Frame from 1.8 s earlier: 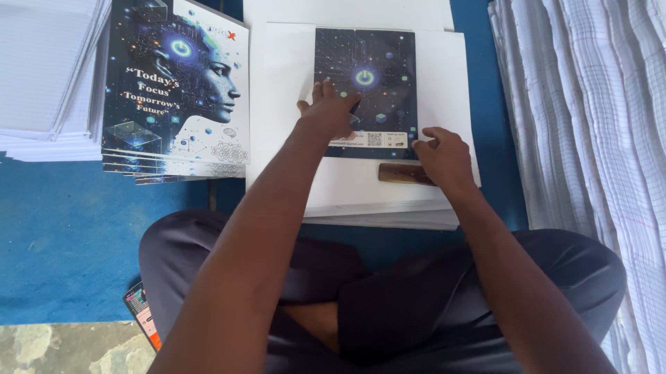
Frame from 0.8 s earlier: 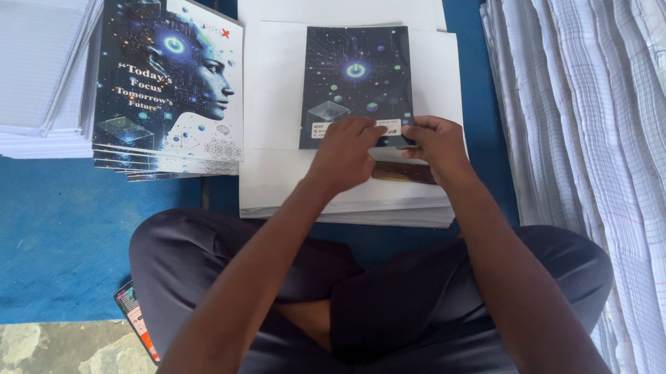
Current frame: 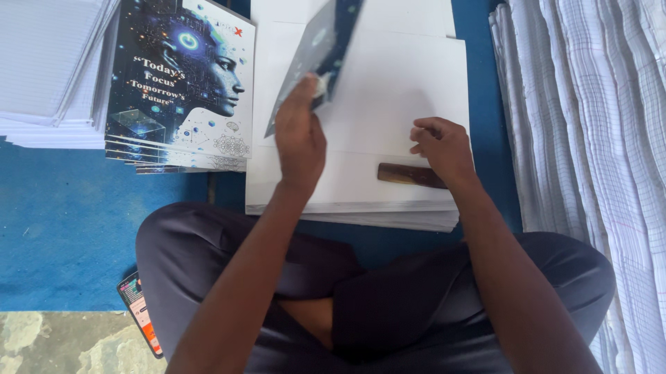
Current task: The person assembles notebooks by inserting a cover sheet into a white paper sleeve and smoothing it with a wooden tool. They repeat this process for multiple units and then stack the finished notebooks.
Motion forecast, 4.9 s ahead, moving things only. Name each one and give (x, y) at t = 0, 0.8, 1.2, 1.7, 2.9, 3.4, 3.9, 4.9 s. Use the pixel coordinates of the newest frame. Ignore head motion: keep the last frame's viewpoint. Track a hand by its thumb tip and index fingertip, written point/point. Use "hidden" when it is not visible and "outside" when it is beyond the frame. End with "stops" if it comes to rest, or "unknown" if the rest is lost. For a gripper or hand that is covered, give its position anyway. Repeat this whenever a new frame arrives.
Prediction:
folded dark printed notebook cover: (315, 60) (195, 68) (190, 70) (192, 71) (203, 71) stops
dark printed cover sheet with white inside: (366, 88) (366, 88) (366, 88) (374, 87) (395, 94) (393, 93) (404, 84) (367, 75)
left hand: (306, 112)/(310, 79) (186, 111)/(179, 97) (174, 110)/(154, 103) (183, 117)/(118, 117) (293, 126)/(285, 114) (308, 120)/(304, 106) (314, 117)/(319, 105) (331, 95)/(319, 108)
right hand: (416, 131)/(415, 124) (436, 147)/(466, 140) (435, 148)/(472, 142) (462, 133)/(484, 123) (503, 120)/(510, 104) (441, 109)/(465, 83) (385, 140)/(399, 96) (388, 63)/(400, 35)

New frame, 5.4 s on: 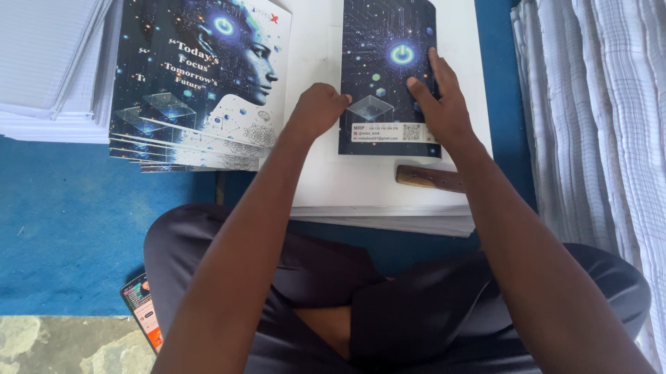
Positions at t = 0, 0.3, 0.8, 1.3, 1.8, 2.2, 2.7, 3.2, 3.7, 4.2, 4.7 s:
dark printed cover sheet with white inside: (388, 77) (386, 83) (381, 84) (379, 86) (379, 90) stops
brown wooden comb: (433, 179) (433, 179) (433, 179) (433, 179) (433, 179) (433, 179) (433, 179) (433, 179) (431, 170) (425, 153) (431, 125)
left hand: (347, 99)/(332, 111) (344, 109)/(321, 91) (340, 107)/(318, 94) (334, 107)/(320, 97) (330, 100)/(328, 91) (346, 106)/(349, 99) (362, 145)/(350, 107) (359, 147)/(371, 105) (361, 148)/(374, 99) stops
right hand: (411, 80)/(433, 50) (403, 89)/(426, 54) (396, 90)/(420, 57) (390, 93)/(414, 57) (390, 98)/(412, 64) (389, 101)/(410, 74) (384, 104)/(410, 77) (424, 164)/(440, 146) (444, 184)/(439, 170) (430, 163)/(420, 135) (437, 138)/(435, 109)

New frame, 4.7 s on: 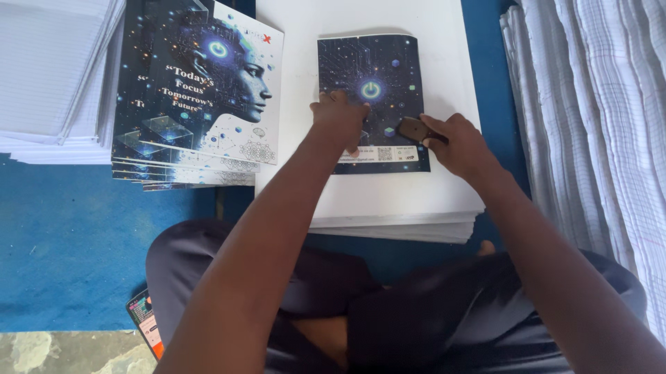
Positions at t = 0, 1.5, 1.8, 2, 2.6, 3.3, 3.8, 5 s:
brown wooden comb: (423, 132) (419, 58) (416, 93) (415, 122) (435, 161) (443, 172) (508, 136) (499, 164)
left hand: (353, 156)/(365, 108) (353, 159)/(367, 111) (354, 160)/(367, 110) (353, 159)/(366, 111) (352, 159)/(367, 113) (353, 161)/(368, 113) (352, 162)/(367, 113) (272, 102)/(257, 77)
right hand: (426, 145)/(422, 117) (423, 70)/(424, 53) (422, 104)/(417, 83) (424, 126)/(413, 109) (429, 168)/(419, 163) (440, 173)/(431, 168) (507, 146)/(511, 139) (404, 148)/(429, 135)

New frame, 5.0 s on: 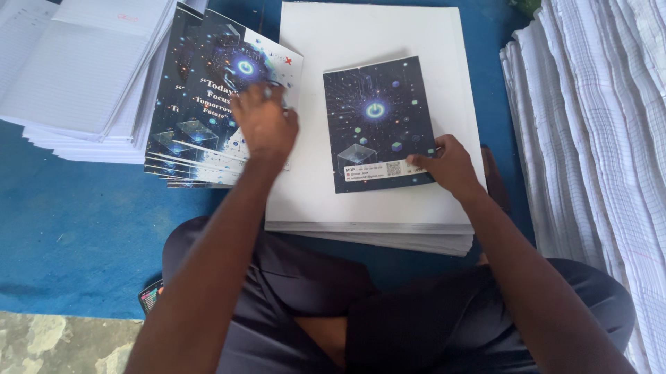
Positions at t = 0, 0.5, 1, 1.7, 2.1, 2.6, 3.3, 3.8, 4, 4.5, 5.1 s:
folded dark printed notebook cover: (239, 93) (239, 97) (297, 110) (300, 113) (305, 116) (305, 113) (306, 116) (305, 116) (305, 116) (311, 98) (360, 97)
dark printed cover sheet with white inside: (379, 123) (402, 114) (401, 113) (405, 106) (407, 102) (407, 101) (406, 104) (407, 103) (407, 104) (398, 97) (374, 94)
left hand: (290, 113)/(278, 91) (236, 114)/(182, 75) (266, 122)/(227, 102) (288, 150)/(251, 122) (294, 153)/(256, 125) (305, 153)/(250, 123) (305, 157)/(251, 132) (305, 157)/(251, 127) (302, 157)/(250, 125) (284, 124)/(260, 82) (351, 80)/(357, 96)
right hand: (408, 160)/(431, 150) (431, 142)/(438, 130) (430, 144)/(435, 126) (450, 133)/(439, 111) (449, 131)/(439, 101) (448, 127)/(439, 99) (443, 133)/(435, 106) (449, 127)/(437, 108) (452, 125)/(437, 106) (436, 120)/(428, 83) (374, 84)/(397, 64)

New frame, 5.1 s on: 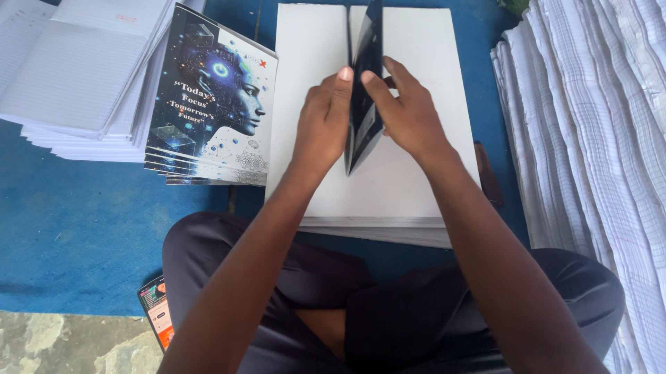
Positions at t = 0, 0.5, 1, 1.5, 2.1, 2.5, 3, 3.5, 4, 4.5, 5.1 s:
folded dark printed notebook cover: (354, 91) (367, 133) (365, 141) (365, 142) hidden hidden hidden hidden hidden hidden hidden
dark printed cover sheet with white inside: (367, 88) (350, 85) (350, 89) (351, 90) (375, 89) (396, 94) (407, 102) (395, 110) (406, 110) hidden hidden
bunch of folded printed covers: (213, 89) (213, 89) (215, 91) (218, 89) (242, 83) (328, 92) (378, 97) (368, 99) (381, 99) stops
left hand: (344, 74)/(352, 92) (261, 98)/(234, 81) (198, 113)/(155, 103) (199, 97)/(164, 85) (218, 82)/(209, 72) (305, 100)/(298, 77) (380, 104)/(378, 78) (363, 109)/(368, 80) (365, 108)/(365, 78) (380, 105)/(363, 76) (380, 108)/(364, 75)
right hand: (366, 78)/(389, 60) (361, 91)/(384, 60) (365, 94)/(381, 62) (365, 94)/(380, 63) (392, 93)/(389, 92) (412, 102)/(421, 72) (394, 109)/(403, 90) (411, 120)/(420, 71) (380, 120)/(399, 94) (388, 116)/(397, 94) (395, 109)/(398, 98)

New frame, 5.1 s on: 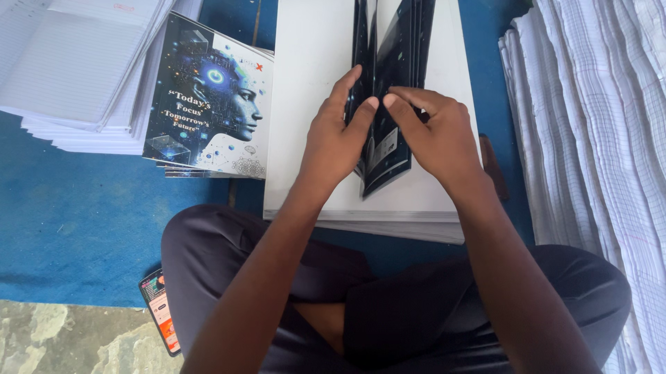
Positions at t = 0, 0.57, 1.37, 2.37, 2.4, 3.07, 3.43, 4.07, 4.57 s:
bunch of folded printed covers: (375, 93) (382, 94) (386, 97) (377, 101) (376, 101) (378, 103) (377, 104) (377, 105) (395, 99)
bunch of folded printed covers: (209, 96) (209, 96) (209, 96) (209, 96) (209, 96) (206, 95) (206, 95) (206, 92) (234, 85)
left hand: (373, 101)/(357, 66) (363, 91)/(348, 69) (366, 87)/(360, 67) (343, 116)/(333, 106) (330, 114)/(320, 102) (201, 114)/(154, 82) (190, 117)/(140, 104) (174, 92)/(165, 93) (205, 74)/(195, 65)
right hand: (388, 101)/(393, 89) (394, 114)/(401, 80) (405, 110)/(389, 85) (396, 114)/(391, 75) (397, 115)/(391, 76) (394, 118)/(390, 80) (392, 117)/(388, 76) (396, 129)/(388, 90) (422, 119)/(417, 79)

